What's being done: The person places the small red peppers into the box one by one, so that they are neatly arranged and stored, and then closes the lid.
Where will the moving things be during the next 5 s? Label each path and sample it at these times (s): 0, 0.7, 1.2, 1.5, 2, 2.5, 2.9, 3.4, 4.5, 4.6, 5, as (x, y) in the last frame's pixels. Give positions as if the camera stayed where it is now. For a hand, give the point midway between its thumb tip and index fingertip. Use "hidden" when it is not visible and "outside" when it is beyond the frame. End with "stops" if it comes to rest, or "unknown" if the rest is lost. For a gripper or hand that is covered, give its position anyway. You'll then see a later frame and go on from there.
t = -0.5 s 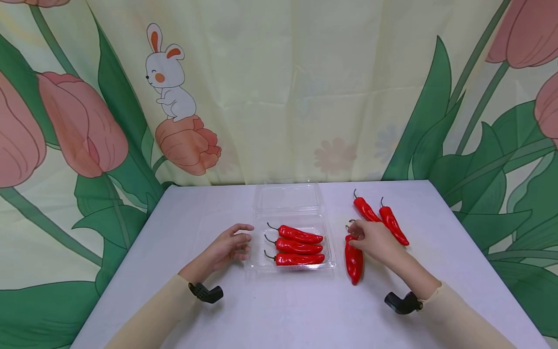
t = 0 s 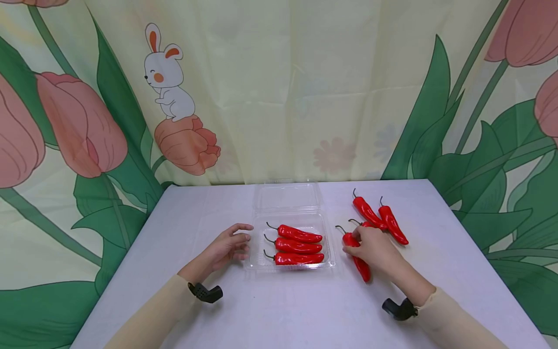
red pepper: (357, 255) (360, 250) (360, 247) (360, 245) (357, 236) (360, 234) (357, 232) (347, 231) (318, 235) (315, 235) (305, 241)
right hand: (352, 248) (358, 246) (358, 244) (357, 241) (354, 235) (359, 230) (355, 230) (346, 230) (315, 231) (312, 232) (303, 236)

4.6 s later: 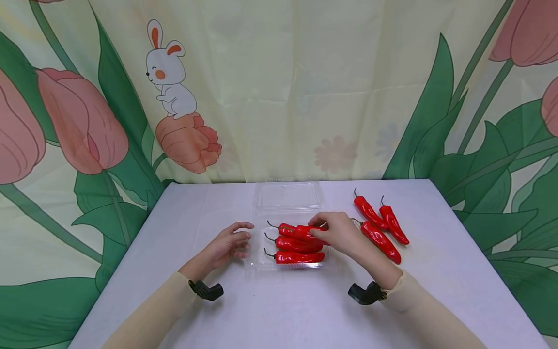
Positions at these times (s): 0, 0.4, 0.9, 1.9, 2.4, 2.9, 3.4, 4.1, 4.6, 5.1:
red pepper: (316, 235) (306, 240) (299, 247) (297, 254) stops
right hand: (313, 232) (304, 235) (298, 242) (299, 246) (301, 246) (303, 242) (309, 236) (323, 232) (341, 231) (361, 236)

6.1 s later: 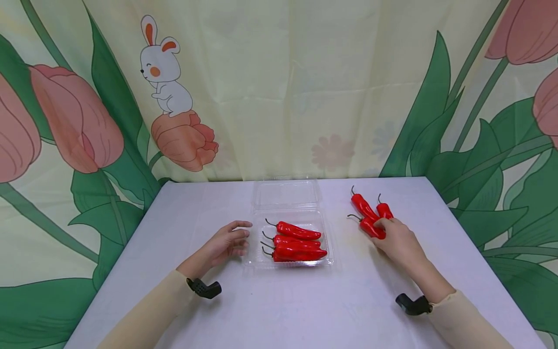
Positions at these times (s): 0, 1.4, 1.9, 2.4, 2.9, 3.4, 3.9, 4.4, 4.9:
red pepper: (378, 236) (370, 236) (363, 233) (358, 230) (352, 227) (346, 226) (338, 224) (322, 227) (310, 229)
right hand: (378, 238) (374, 231) (368, 229) (363, 224) (357, 222) (352, 220) (342, 219) (326, 221) (313, 224)

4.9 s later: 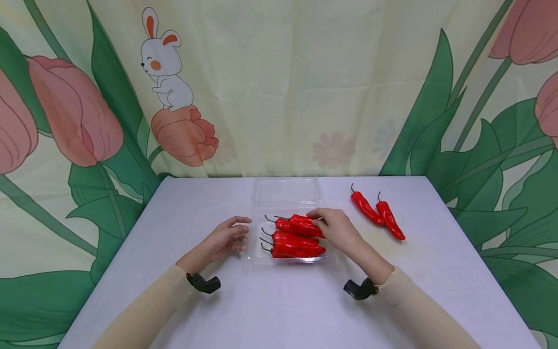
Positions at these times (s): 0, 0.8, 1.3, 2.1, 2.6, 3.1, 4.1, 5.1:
red pepper: (310, 227) (298, 232) (297, 236) stops
right hand: (313, 221) (300, 226) (298, 231) (301, 227) (306, 223) (312, 220) (332, 211) (359, 199)

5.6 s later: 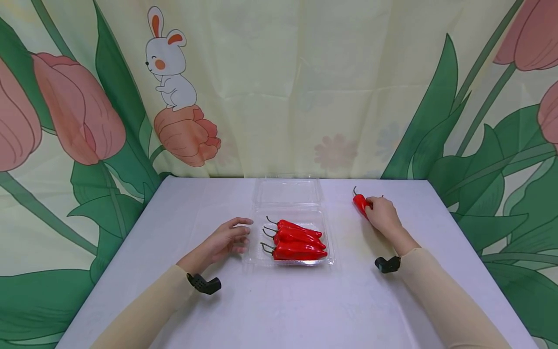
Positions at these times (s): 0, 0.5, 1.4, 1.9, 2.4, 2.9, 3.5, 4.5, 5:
red pepper: (364, 209) (362, 211) (359, 212) (357, 210) (354, 207) (348, 206) (334, 208) (311, 215) (303, 219)
right hand: (371, 204) (368, 207) (366, 208) (363, 205) (359, 203) (353, 201) (339, 204) (315, 213) (307, 218)

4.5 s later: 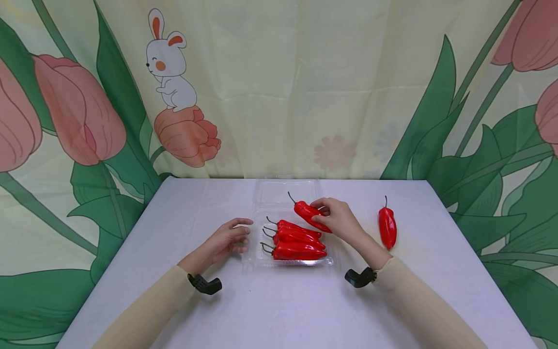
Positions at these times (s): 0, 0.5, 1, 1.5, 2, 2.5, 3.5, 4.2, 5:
red pepper: (310, 215) (303, 219) (299, 222) stops
right hand: (315, 213) (307, 218) (302, 220) (302, 222) (303, 220) (305, 218) (321, 213) (341, 215) (369, 215)

